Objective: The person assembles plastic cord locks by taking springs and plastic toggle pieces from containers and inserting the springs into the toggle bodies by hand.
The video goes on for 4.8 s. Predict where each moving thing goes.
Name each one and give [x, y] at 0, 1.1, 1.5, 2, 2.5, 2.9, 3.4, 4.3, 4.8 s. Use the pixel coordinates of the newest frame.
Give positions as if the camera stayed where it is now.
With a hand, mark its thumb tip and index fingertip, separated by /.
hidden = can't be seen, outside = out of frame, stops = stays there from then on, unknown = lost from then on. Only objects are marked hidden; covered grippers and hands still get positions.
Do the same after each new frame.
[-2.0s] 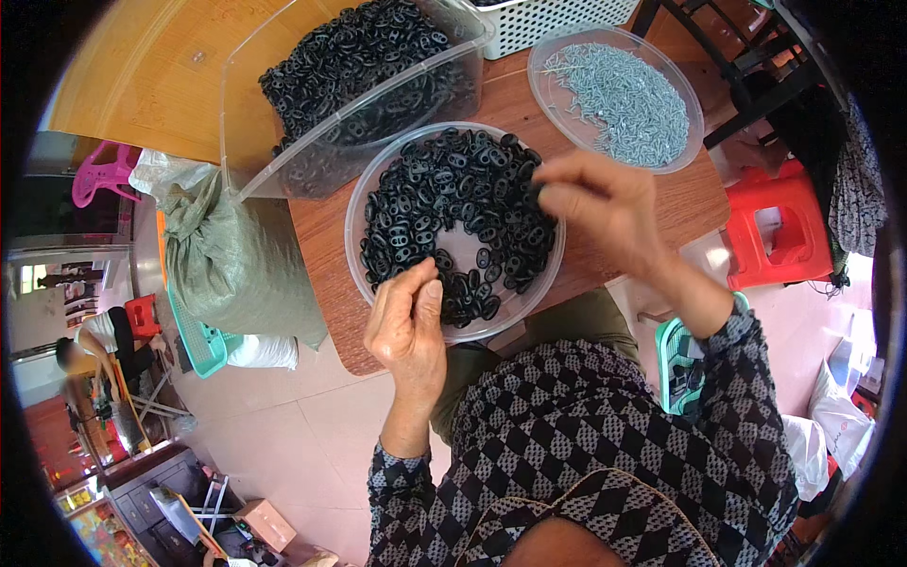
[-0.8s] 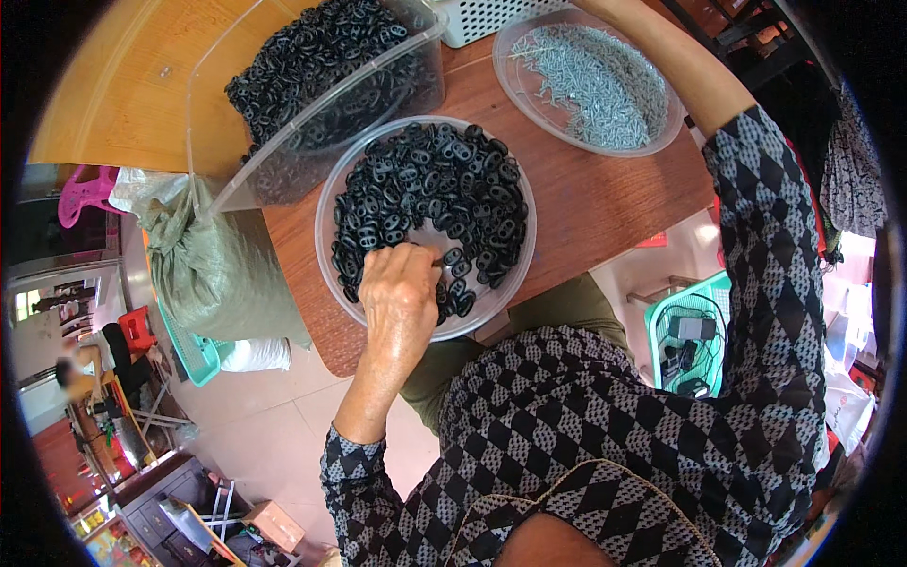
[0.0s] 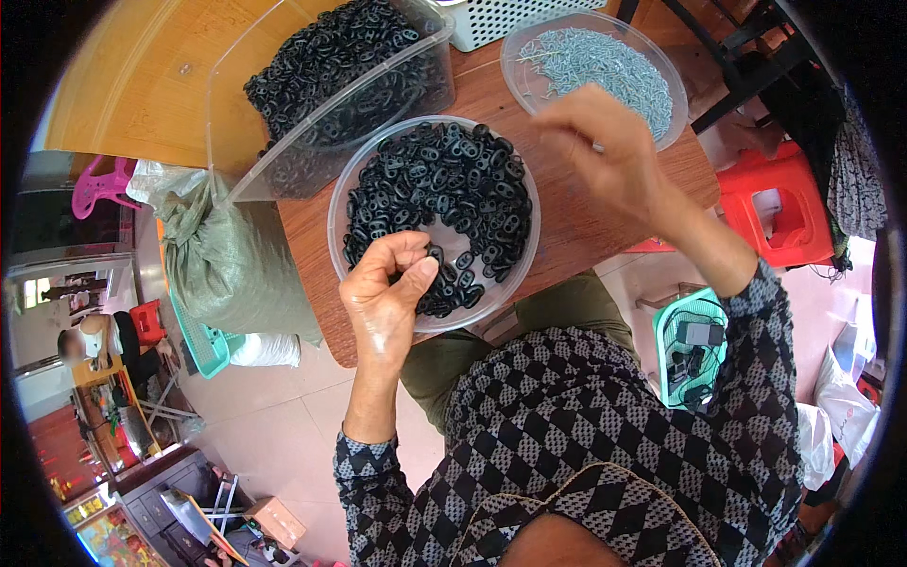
left hand: [430, 267]/[422, 246] [422, 262]/[418, 244] [420, 259]/[418, 249] [415, 262]/[413, 262] [451, 262]/[446, 246] [444, 258]/[451, 237] [466, 247]/[470, 229] [471, 244]/[468, 229] [430, 244]/[420, 226]
right hand: [551, 136]/[547, 120] [454, 259]/[435, 244] [452, 266]/[449, 259] [573, 104]/[573, 102] [570, 97]/[577, 94] [573, 97]/[579, 97] [566, 129]/[570, 124] [484, 231]/[486, 232] [464, 239]/[469, 239]

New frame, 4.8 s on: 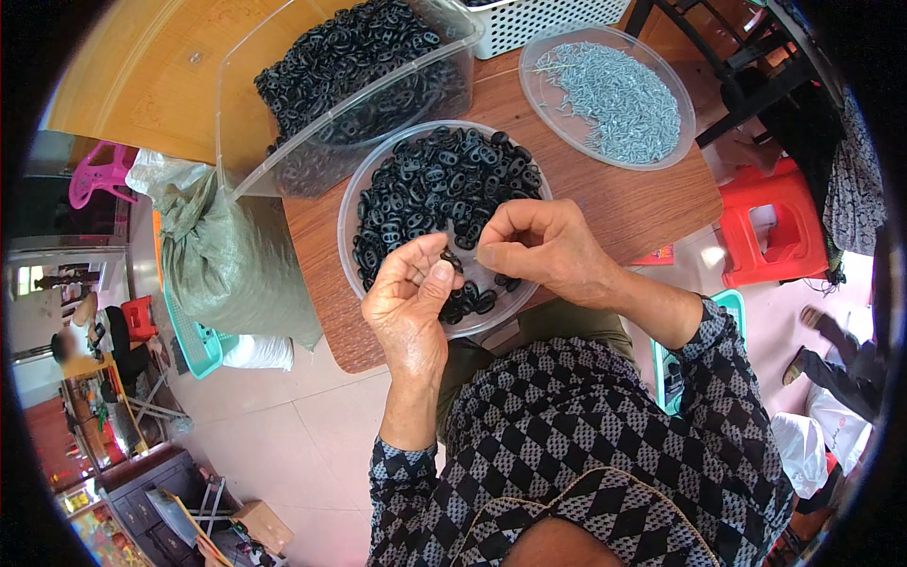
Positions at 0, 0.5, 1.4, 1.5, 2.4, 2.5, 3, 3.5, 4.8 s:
black plastic toggle piece: [449, 261] [447, 269] [443, 267] [443, 266] [437, 270] stops
small metal spring: [472, 259] [458, 268] hidden hidden [449, 269] [450, 268] [448, 271] [447, 267] hidden
left hand: [449, 261]/[438, 242] [445, 270]/[446, 259] [441, 271]/[440, 257] [442, 272]/[443, 259] [440, 273]/[435, 258] [439, 272]/[436, 259] [436, 275]/[438, 266] stops
right hand: [484, 258]/[488, 258] [467, 271]/[470, 272] [464, 270]/[474, 269] [466, 269]/[478, 267] [461, 267]/[463, 265] [462, 268]/[464, 266] [457, 271]/[461, 271] [456, 271]/[460, 271] [449, 267]/[454, 270]

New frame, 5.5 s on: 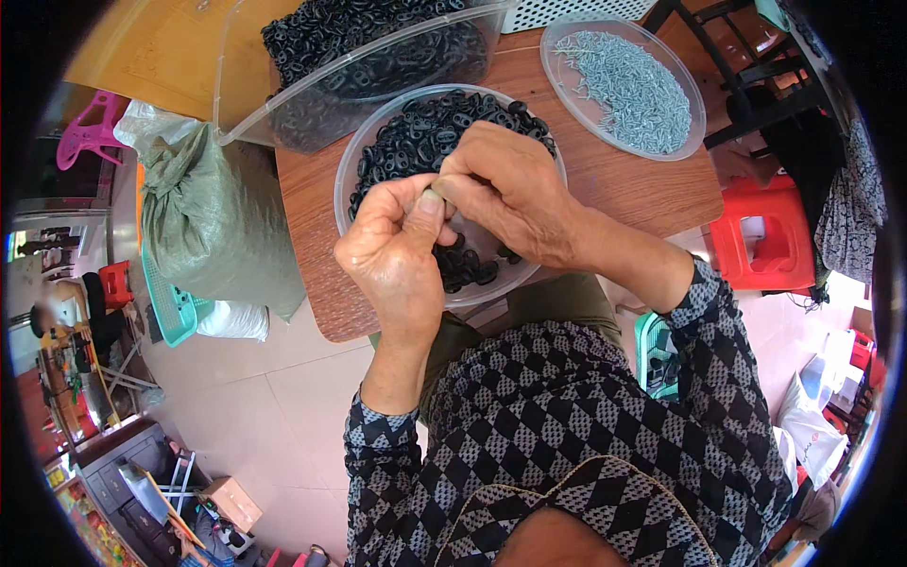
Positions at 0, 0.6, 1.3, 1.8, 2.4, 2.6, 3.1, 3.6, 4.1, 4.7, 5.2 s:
black plastic toggle piece: [429, 191] [408, 212] [415, 223] [442, 211] [424, 211] [425, 211] [422, 218] [444, 228] [407, 219] [422, 219] [428, 226]
small metal spring: hidden [421, 209] [427, 220] [452, 208] [435, 208] [435, 207] [432, 212] [447, 219] [407, 208] hidden hidden
left hand: [434, 194]/[439, 186] [408, 212]/[409, 205] [416, 225]/[415, 216] [434, 212]/[443, 206] [426, 217]/[420, 207] [426, 217]/[422, 209] [420, 224]/[418, 214] [439, 230]/[434, 214] [407, 224]/[399, 208] [424, 229]/[404, 219] [426, 236]/[411, 225]
right hand: [444, 192]/[465, 190] [480, 214]/[464, 209] [494, 219]/[496, 206] [477, 234]/[478, 218] [470, 226]/[463, 198] [468, 224]/[470, 207] [474, 206]/[468, 188] [468, 194]/[461, 190] [460, 219]/[452, 208] [450, 235]/[445, 207] [459, 236]/[453, 216]

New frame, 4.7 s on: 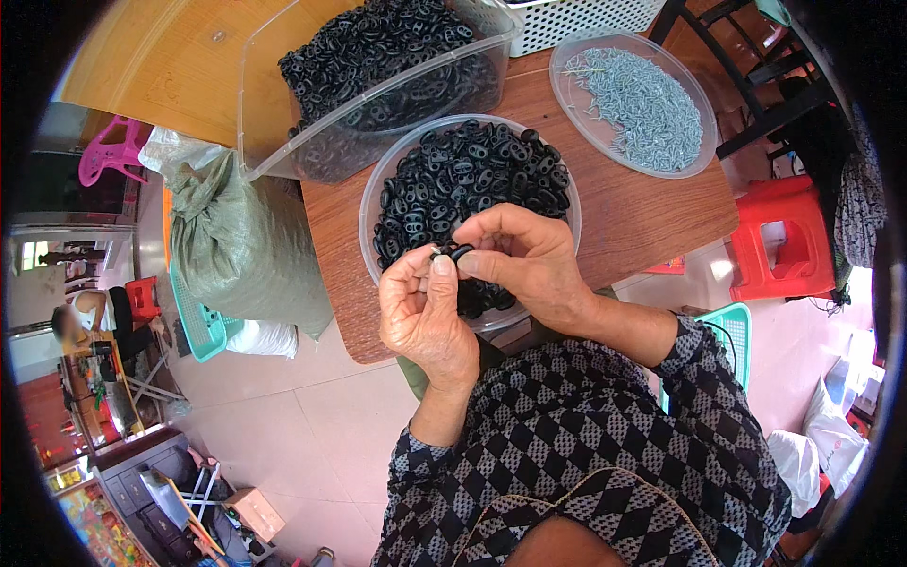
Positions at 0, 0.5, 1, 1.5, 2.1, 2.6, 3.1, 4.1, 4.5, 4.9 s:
black plastic toggle piece: [441, 254] [446, 260] [446, 258] [452, 268] [465, 268] stops
left hand: [442, 263]/[424, 254] [445, 269]/[431, 260] [446, 266]/[434, 258] [453, 276]/[445, 261] [463, 272]/[449, 252] [467, 273]/[441, 243] [465, 272]/[443, 244] [465, 275]/[445, 245] [469, 270]/[453, 237] [468, 272]/[456, 242]
right hand: [466, 268]/[461, 243] [475, 268]/[468, 251] [469, 266]/[467, 249] [486, 241]/[470, 227] [477, 235]/[472, 237] [472, 235]/[470, 242] [471, 249]/[465, 250] [478, 278]/[469, 243] stops

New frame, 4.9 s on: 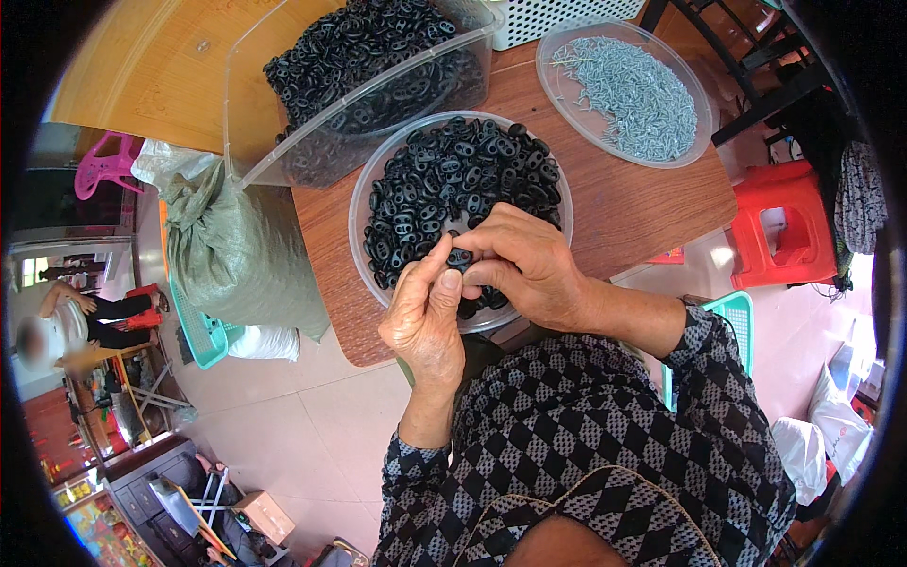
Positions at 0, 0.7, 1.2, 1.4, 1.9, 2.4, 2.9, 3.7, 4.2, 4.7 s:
black plastic toggle piece: [458, 264] [455, 265] [450, 267] [450, 266] [456, 274] [548, 148] hidden hidden hidden hidden
black oval toggle body: [459, 258] [455, 261] [452, 264] [452, 263] [458, 272] [551, 147] hidden hidden hidden hidden
left hand: [457, 272]/[444, 242] [450, 274]/[443, 245] [443, 281]/[426, 252] [442, 283]/[429, 255] [445, 286]/[435, 265] [425, 259]/[414, 242] [476, 278]/[491, 258] [480, 284]/[477, 270] [460, 250]/[466, 234] [473, 261]/[476, 248]
right hand: [473, 276]/[463, 246] [466, 286]/[467, 257] [460, 285]/[459, 254] [464, 288]/[464, 254] [468, 285]/[461, 261] [562, 155]/[560, 146] [647, 4]/[649, 7] outside [614, 120]/[613, 109] [610, 156]/[605, 146]

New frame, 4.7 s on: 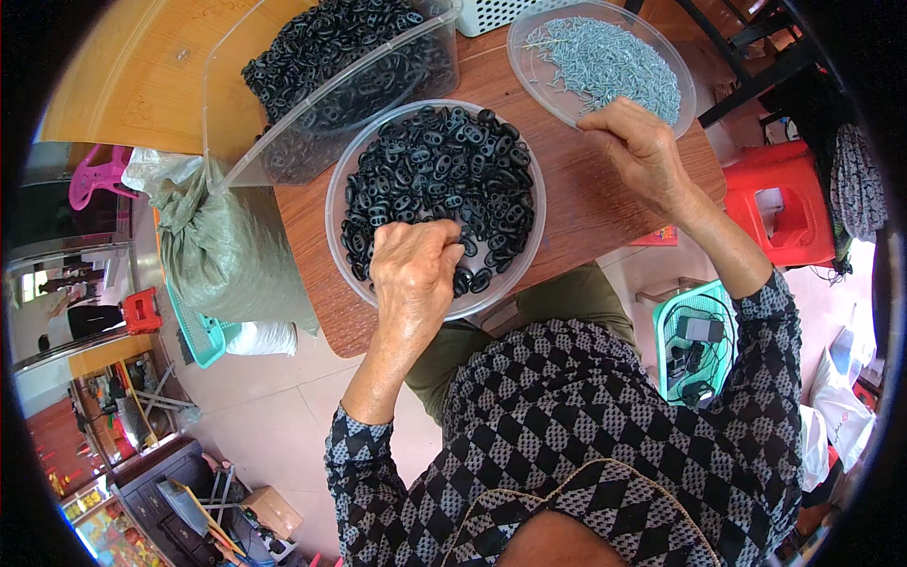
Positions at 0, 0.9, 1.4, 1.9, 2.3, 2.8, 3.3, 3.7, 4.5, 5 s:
left hand: [453, 250]/[455, 237] [465, 240]/[460, 223] [455, 249]/[457, 230] [438, 259]/[439, 251] [446, 259]/[443, 254] [445, 262]/[439, 253] [447, 257]/[440, 247] [449, 258]/[445, 246] stops
right hand: [594, 137]/[588, 126] [591, 162]/[585, 151] [584, 173]/[581, 162] [597, 93]/[592, 89] [553, 80]/[553, 81] [552, 70]/[556, 72] [558, 67]/[566, 72] [556, 74]/[551, 67] [560, 67]/[552, 63] [556, 79]/[555, 74]

